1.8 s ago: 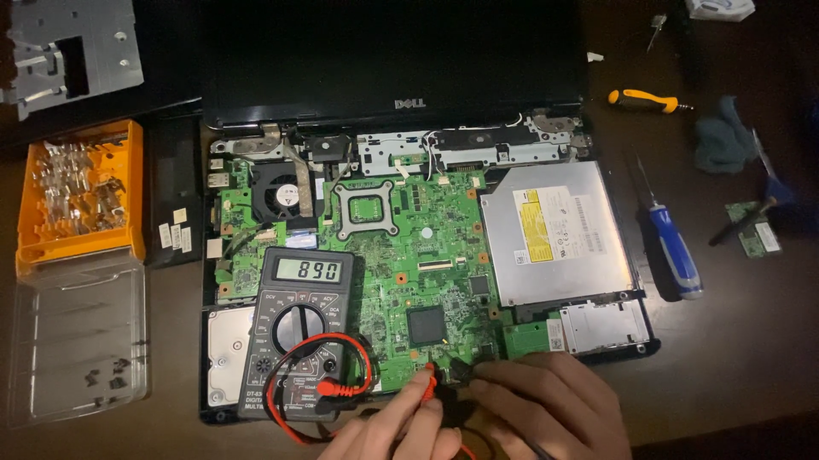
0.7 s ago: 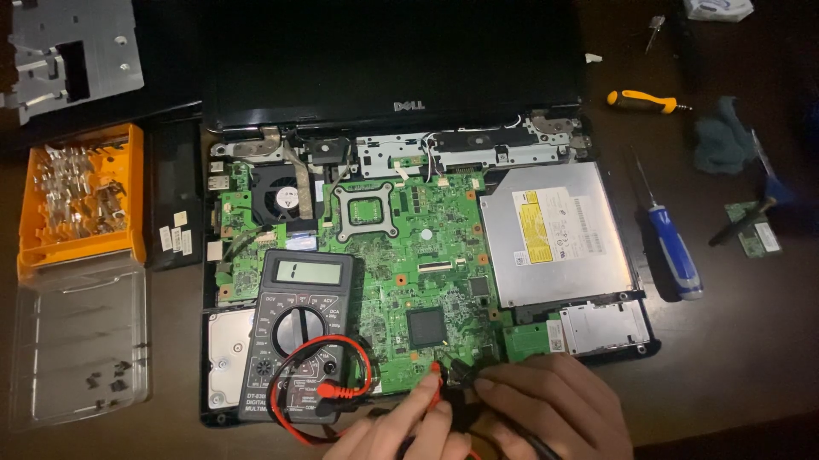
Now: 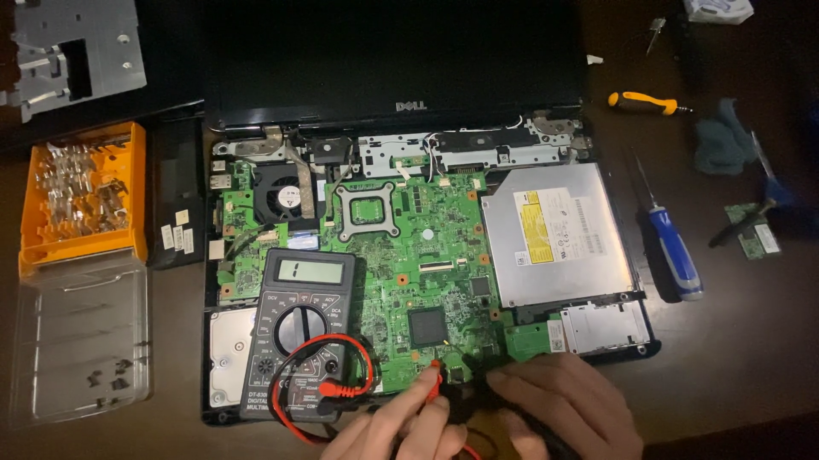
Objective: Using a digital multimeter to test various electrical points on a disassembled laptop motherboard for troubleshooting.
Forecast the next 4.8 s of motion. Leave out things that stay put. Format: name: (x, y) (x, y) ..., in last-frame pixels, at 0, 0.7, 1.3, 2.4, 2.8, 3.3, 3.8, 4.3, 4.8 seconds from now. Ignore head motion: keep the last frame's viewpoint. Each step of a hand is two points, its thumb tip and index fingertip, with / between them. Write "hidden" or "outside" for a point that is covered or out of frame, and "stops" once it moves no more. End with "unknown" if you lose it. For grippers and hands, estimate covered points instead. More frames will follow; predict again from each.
left hand: (453, 413)/(445, 398) (455, 410)/(449, 397) (453, 416)/(448, 411) (442, 406)/(440, 393) (441, 399)/(438, 390) (442, 403)/(440, 394) (442, 401)/(439, 393) (431, 408)/(433, 392) (433, 412)/(430, 394)

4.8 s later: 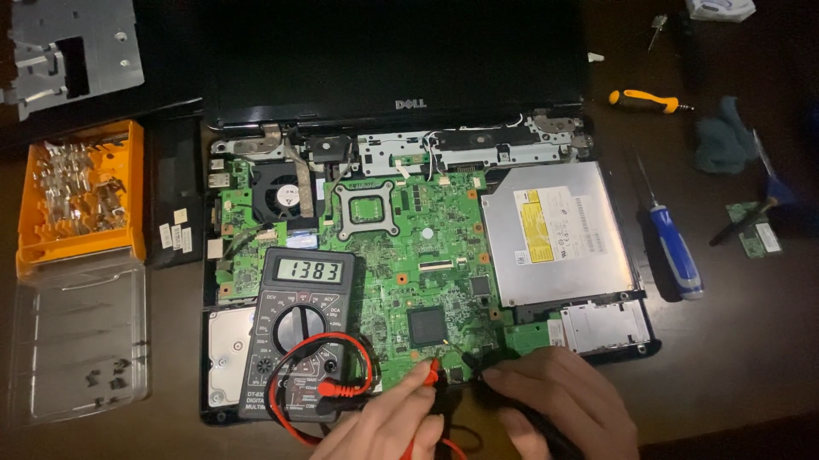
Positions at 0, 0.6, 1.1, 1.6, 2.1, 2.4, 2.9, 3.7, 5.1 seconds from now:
red multimeter probe: (430, 378) (431, 378) (433, 380) (432, 381) (433, 371) (462, 371) (444, 385) (444, 358) (444, 349)
black multimeter probe: (498, 388) (499, 390) (500, 391) (499, 391) (507, 396) (513, 405) (514, 374) (511, 369) (510, 365)
left hand: (432, 411)/(429, 393) (432, 411)/(436, 400) (440, 408)/(438, 393) (438, 407)/(437, 391) (441, 412)/(441, 384) (482, 409)/(486, 407) (453, 389)/(460, 363) (448, 408)/(437, 368) (442, 394)/(434, 357)
right hand: (496, 415)/(489, 385) (496, 418)/(490, 385) (496, 419)/(490, 385) (490, 412)/(489, 385) (506, 420)/(497, 388) (500, 417)/(495, 390) (512, 394)/(499, 370) (496, 392)/(487, 354) (500, 385)/(495, 352)

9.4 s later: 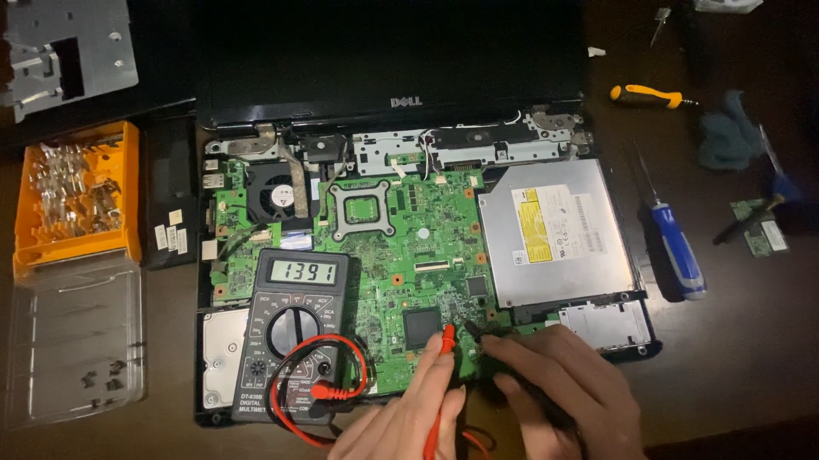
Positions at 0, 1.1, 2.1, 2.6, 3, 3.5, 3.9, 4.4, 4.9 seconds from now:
red multimeter probe: (447, 349) (444, 355) (443, 358) (442, 359) (462, 353) (460, 342) stops
black multimeter probe: (507, 364) (507, 371) (509, 372) (509, 373) (529, 366) (525, 357) stops
left hand: (449, 395)/(440, 354) (442, 408)/(447, 375) (447, 401)/(449, 378) (448, 403)/(452, 379) (454, 400)/(458, 374) (458, 382)/(455, 353) stops
right hand: (494, 383)/(489, 348) (494, 389)/(486, 356) (495, 384)/(487, 358) (493, 385)/(487, 358) (519, 378)/(510, 350) (517, 372)/(508, 347) stops

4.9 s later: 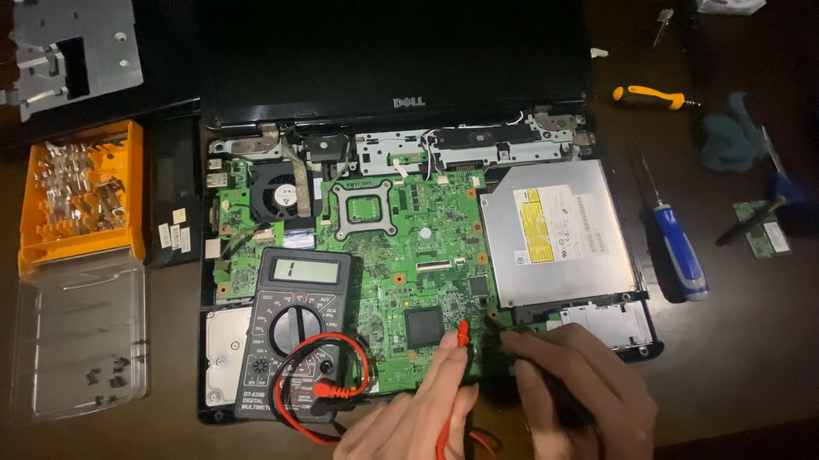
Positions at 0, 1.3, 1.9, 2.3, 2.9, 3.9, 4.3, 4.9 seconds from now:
red multimeter probe: (462, 342) (475, 327) (474, 327) (475, 328) (471, 329) (474, 329) (464, 338) (467, 336)
black multimeter probe: (526, 358) (536, 349) (536, 345) (537, 346) (524, 345) (531, 344) (546, 342) (544, 343)
left hand: (458, 383)/(451, 349) (473, 357)/(469, 345) (473, 354)/(465, 348) (471, 355)/(467, 335) (465, 351)/(464, 349) (465, 346)/(464, 340) (463, 347)/(459, 330) (460, 349)/(458, 338)
right hand: (514, 369)/(506, 348) (525, 363)/(515, 333) (522, 359)/(518, 331) (525, 355)/(518, 330) (510, 363)/(509, 338) (518, 362)/(509, 333) (520, 351)/(516, 318) (519, 357)/(515, 323)

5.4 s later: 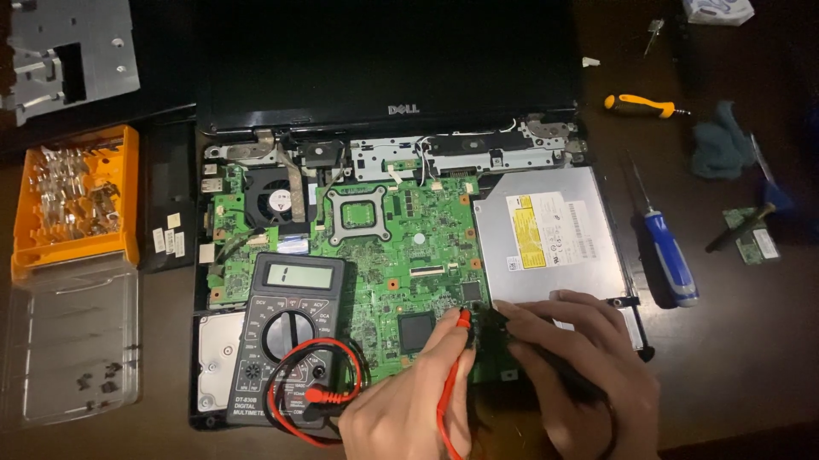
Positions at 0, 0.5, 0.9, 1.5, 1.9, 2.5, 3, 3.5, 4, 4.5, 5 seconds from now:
black multimeter probe: (535, 346) (531, 348) (531, 348) (535, 345) (531, 347) (503, 347) (488, 346) stops
right hand: (513, 363)/(508, 329) (514, 364)/(508, 333) (513, 365)/(507, 333) (514, 356)/(512, 330) (511, 358)/(508, 330) (497, 374)/(486, 340) (484, 375)/(480, 345) stops

